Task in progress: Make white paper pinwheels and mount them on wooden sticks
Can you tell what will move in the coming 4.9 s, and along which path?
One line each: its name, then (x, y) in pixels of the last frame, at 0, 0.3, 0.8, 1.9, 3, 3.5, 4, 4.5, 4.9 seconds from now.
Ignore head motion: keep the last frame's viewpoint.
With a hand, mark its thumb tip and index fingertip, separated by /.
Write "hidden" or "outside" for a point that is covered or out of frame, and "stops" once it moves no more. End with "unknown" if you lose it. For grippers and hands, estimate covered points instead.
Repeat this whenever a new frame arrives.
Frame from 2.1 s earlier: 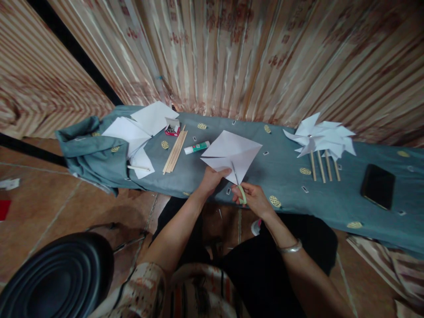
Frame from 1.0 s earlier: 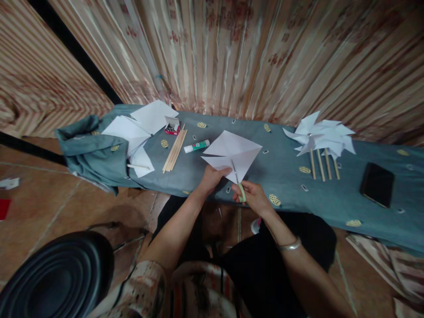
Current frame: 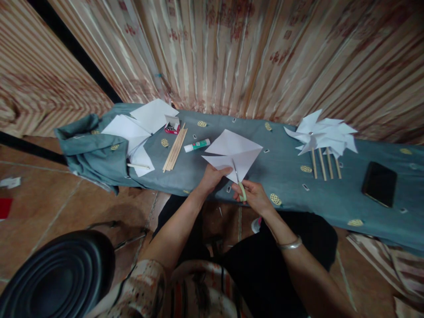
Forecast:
creased white paper square: (232, 155) (231, 155) (227, 153) (239, 156) (243, 161) (222, 146) (223, 143) stops
scissors with pale green handles: (239, 183) (239, 183) (242, 187) hidden (272, 171) (251, 175) (238, 187) (234, 184) (233, 184)
left hand: (233, 170)/(231, 164) (233, 170)/(230, 164) (230, 167)/(226, 161) (229, 169)/(227, 166) (242, 173)/(237, 166) (222, 156)/(218, 151) stops
right hand: (231, 186)/(231, 191) (231, 186)/(231, 190) (236, 196)/(237, 199) unknown

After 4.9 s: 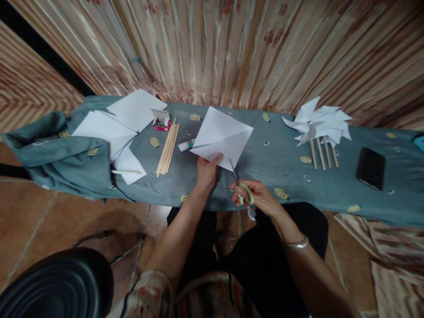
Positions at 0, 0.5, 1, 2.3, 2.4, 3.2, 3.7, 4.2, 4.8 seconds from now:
creased white paper square: (222, 139) (221, 137) (220, 138) (223, 140) (223, 140) (226, 142) (227, 141) (227, 142) (230, 145)
left hand: (225, 154)/(218, 147) (225, 154)/(218, 147) (224, 154)/(217, 147) (226, 156)/(220, 150) (226, 156)/(220, 150) (228, 158)/(221, 152) (228, 159)/(222, 152) stops
right hand: (235, 188)/(232, 192) (232, 190)/(232, 193) (231, 191)/(230, 191) (229, 189)/(230, 187) (229, 189)/(230, 188) (228, 187)/(228, 184) (228, 185)/(229, 184) stops

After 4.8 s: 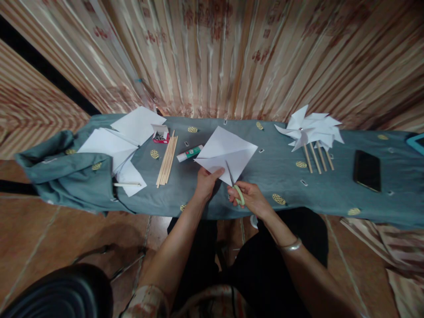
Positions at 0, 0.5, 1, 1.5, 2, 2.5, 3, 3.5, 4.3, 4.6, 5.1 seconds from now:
creased white paper square: (225, 155) (227, 154) (228, 155) (229, 155) (226, 156) (222, 159) (235, 177) (243, 164) (216, 149) stops
scissors with pale green handles: (235, 185) (236, 185) (235, 184) (235, 184) (235, 186) (267, 188) (266, 174) (272, 165) (252, 188) (246, 192) (243, 191)
left hand: (226, 170)/(221, 163) (227, 171)/(222, 164) (228, 171)/(223, 165) (228, 171)/(224, 164) (227, 169)/(221, 162) (223, 173)/(218, 164) (224, 186)/(224, 177) (224, 175)/(227, 170) (219, 161)/(211, 155) stops
right hand: (225, 192)/(229, 194) (226, 190)/(231, 194) (226, 189)/(232, 194) (225, 188)/(231, 193) (226, 192)/(230, 197) (260, 188)/(253, 186) (257, 178)/(255, 173) (259, 166)/(258, 165) (242, 192)/(246, 201) (238, 199)/(242, 206) (234, 197)/(240, 204)

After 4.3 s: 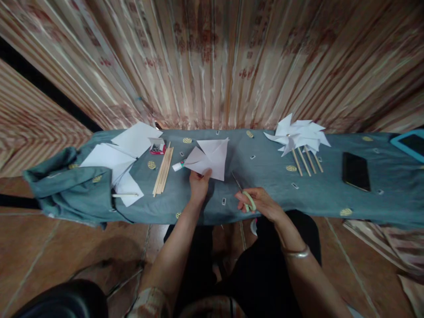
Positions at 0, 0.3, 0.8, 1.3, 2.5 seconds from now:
scissors with pale green handles: (243, 193) (237, 198) (234, 196) stops
right hand: (233, 197)/(238, 207) (229, 204)/(235, 212) (225, 203)/(232, 210) (225, 197)/(229, 205) (223, 198)/(227, 202)

